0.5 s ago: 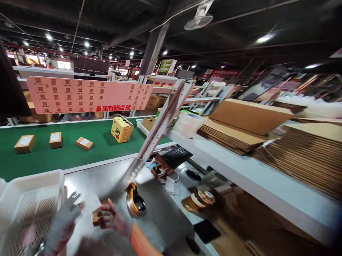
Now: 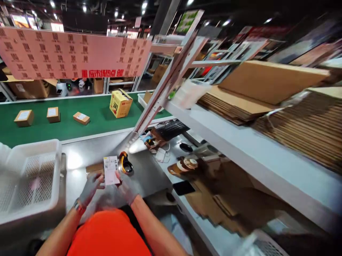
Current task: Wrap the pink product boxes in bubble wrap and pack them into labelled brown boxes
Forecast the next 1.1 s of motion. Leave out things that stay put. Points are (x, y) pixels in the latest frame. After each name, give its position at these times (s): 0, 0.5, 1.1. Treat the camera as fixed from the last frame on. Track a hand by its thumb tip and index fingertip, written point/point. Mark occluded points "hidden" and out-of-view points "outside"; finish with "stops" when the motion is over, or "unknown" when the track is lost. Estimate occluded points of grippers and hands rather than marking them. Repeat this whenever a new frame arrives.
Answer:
white shipping label: (111, 171) (119, 180) (139, 193)
left hand: (102, 176)/(104, 175) (126, 187)/(123, 187) (144, 201)/(139, 196)

